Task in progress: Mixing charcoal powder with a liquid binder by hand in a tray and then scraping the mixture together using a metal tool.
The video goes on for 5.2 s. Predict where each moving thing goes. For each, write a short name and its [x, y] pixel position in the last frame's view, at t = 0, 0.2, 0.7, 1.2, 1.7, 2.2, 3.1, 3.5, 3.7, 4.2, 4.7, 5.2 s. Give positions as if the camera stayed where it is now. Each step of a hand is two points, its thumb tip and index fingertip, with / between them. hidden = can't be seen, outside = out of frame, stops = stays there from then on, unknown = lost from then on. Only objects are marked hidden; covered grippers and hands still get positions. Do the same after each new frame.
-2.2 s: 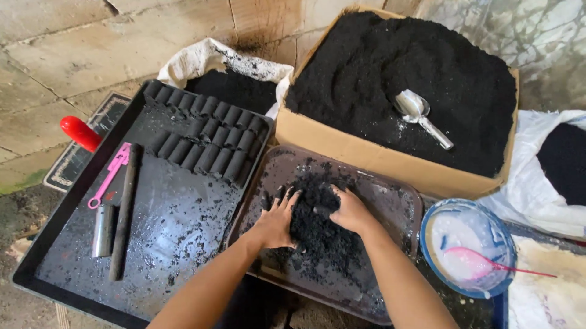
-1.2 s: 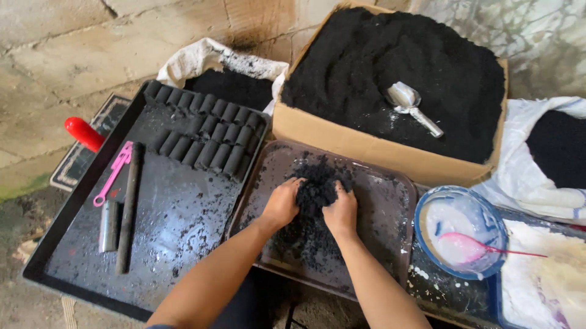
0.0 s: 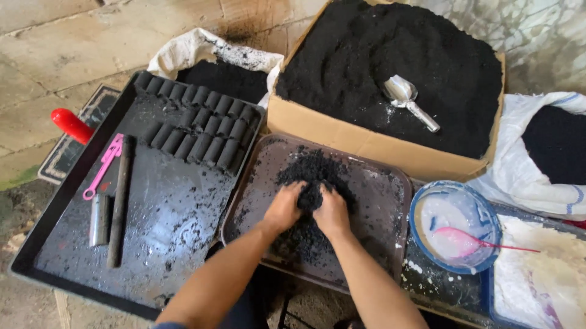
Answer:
left hand: [306, 206]/[308, 182] [296, 192]/[303, 171] [299, 186]/[297, 175] [291, 185]/[295, 178] [291, 185]/[294, 178] [291, 194]/[306, 168] [304, 231]/[284, 180] [285, 217]/[280, 159] [284, 217]/[297, 162] [289, 196]/[300, 176] [295, 193]/[298, 185] [292, 200]/[306, 177]
right hand: [321, 203]/[322, 182] [330, 199]/[330, 173] [330, 197]/[332, 189] [326, 204]/[325, 190] [332, 201]/[330, 180] [331, 208]/[329, 180] [310, 182]/[308, 159] [334, 223]/[324, 188] [333, 227]/[322, 193] [321, 204]/[317, 182] [336, 202]/[333, 184] [331, 215]/[330, 192]

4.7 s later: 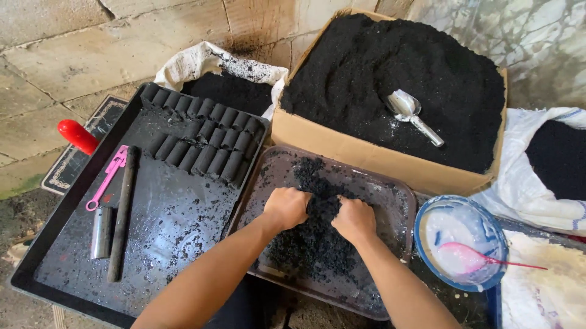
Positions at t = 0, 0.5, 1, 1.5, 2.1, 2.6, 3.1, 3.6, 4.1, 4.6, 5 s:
damp black charcoal mixture: [318, 224] [318, 225] [315, 224] [316, 221] [314, 222] [316, 212] [310, 215] [315, 220] stops
left hand: [302, 208]/[304, 200] [298, 215]/[313, 192] [295, 210]/[305, 194] [297, 212]/[310, 194] [294, 224]/[309, 210] [312, 247]/[302, 186] [307, 220]/[309, 199] [293, 247]/[305, 202] [303, 231]/[311, 188] [295, 201]/[308, 182] [299, 229]/[307, 197]
right hand: [343, 217]/[339, 200] [338, 231]/[337, 208] [341, 227]/[338, 201] [340, 226]/[338, 200] [333, 242]/[331, 217] [320, 237]/[333, 211] [320, 219]/[323, 200] [339, 249]/[334, 214] [325, 224]/[321, 197] [345, 218]/[342, 196] [335, 244]/[332, 207]

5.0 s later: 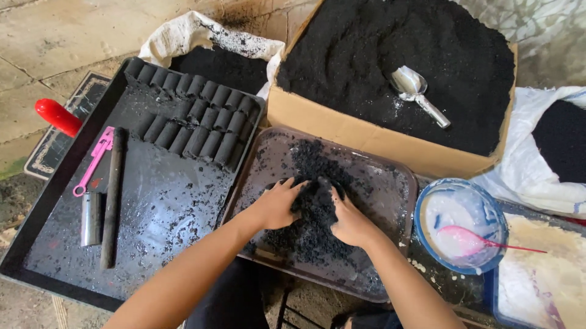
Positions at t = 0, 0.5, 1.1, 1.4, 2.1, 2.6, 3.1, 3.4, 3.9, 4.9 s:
left hand: [298, 216]/[306, 183] [309, 209]/[315, 198] [294, 220]/[310, 199] [298, 195]/[307, 183] [337, 227]/[332, 173] [328, 235]/[327, 191] [303, 209]/[311, 190] [301, 201]/[307, 198] [308, 206]/[309, 189] [312, 214]/[318, 201]
right hand: [336, 232]/[333, 192] [344, 205]/[340, 211] [331, 220]/[323, 201] [339, 223]/[334, 206] [322, 208]/[318, 189] [332, 211]/[327, 209] [344, 219]/[343, 202] [349, 218]/[349, 205] [354, 217]/[349, 228] [347, 213]/[346, 209]

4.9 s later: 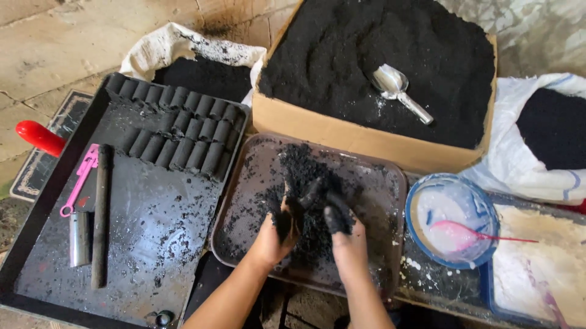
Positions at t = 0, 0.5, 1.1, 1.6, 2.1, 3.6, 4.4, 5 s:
damp black charcoal mixture: [308, 206] [298, 197] [302, 195] [305, 198] [302, 197] [305, 202] [313, 201] [304, 212]
left hand: [298, 217]/[304, 203] [303, 206]/[317, 188] [313, 232]/[313, 191] [299, 227]/[305, 185] [327, 238]/[326, 200] [296, 230]/[296, 213] [290, 249]/[287, 214] [240, 269]/[246, 247]
right hand: [333, 214]/[333, 209] [316, 217]/[309, 205] [322, 216]/[314, 213] [315, 216]/[316, 210] [316, 220]/[309, 212] [335, 226]/[334, 200] [327, 248]/[333, 219] [319, 260]/[334, 234]

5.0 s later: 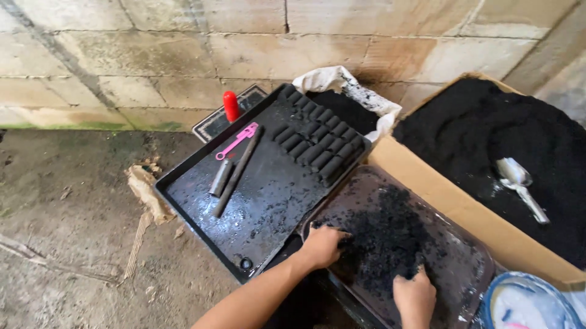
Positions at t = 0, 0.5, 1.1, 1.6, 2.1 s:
short shiny metal tube: [221, 178] [221, 178] [239, 168] [353, 239] [395, 262]
left hand: [337, 249]/[345, 236] [225, 190]/[227, 179] [236, 178]/[231, 166] [347, 252]/[356, 224] [411, 273]/[424, 248]
right hand: [403, 274]/[419, 264] [406, 292]/[410, 280] [405, 293]/[411, 280] [401, 270]/[397, 247] [439, 303]/[443, 291]

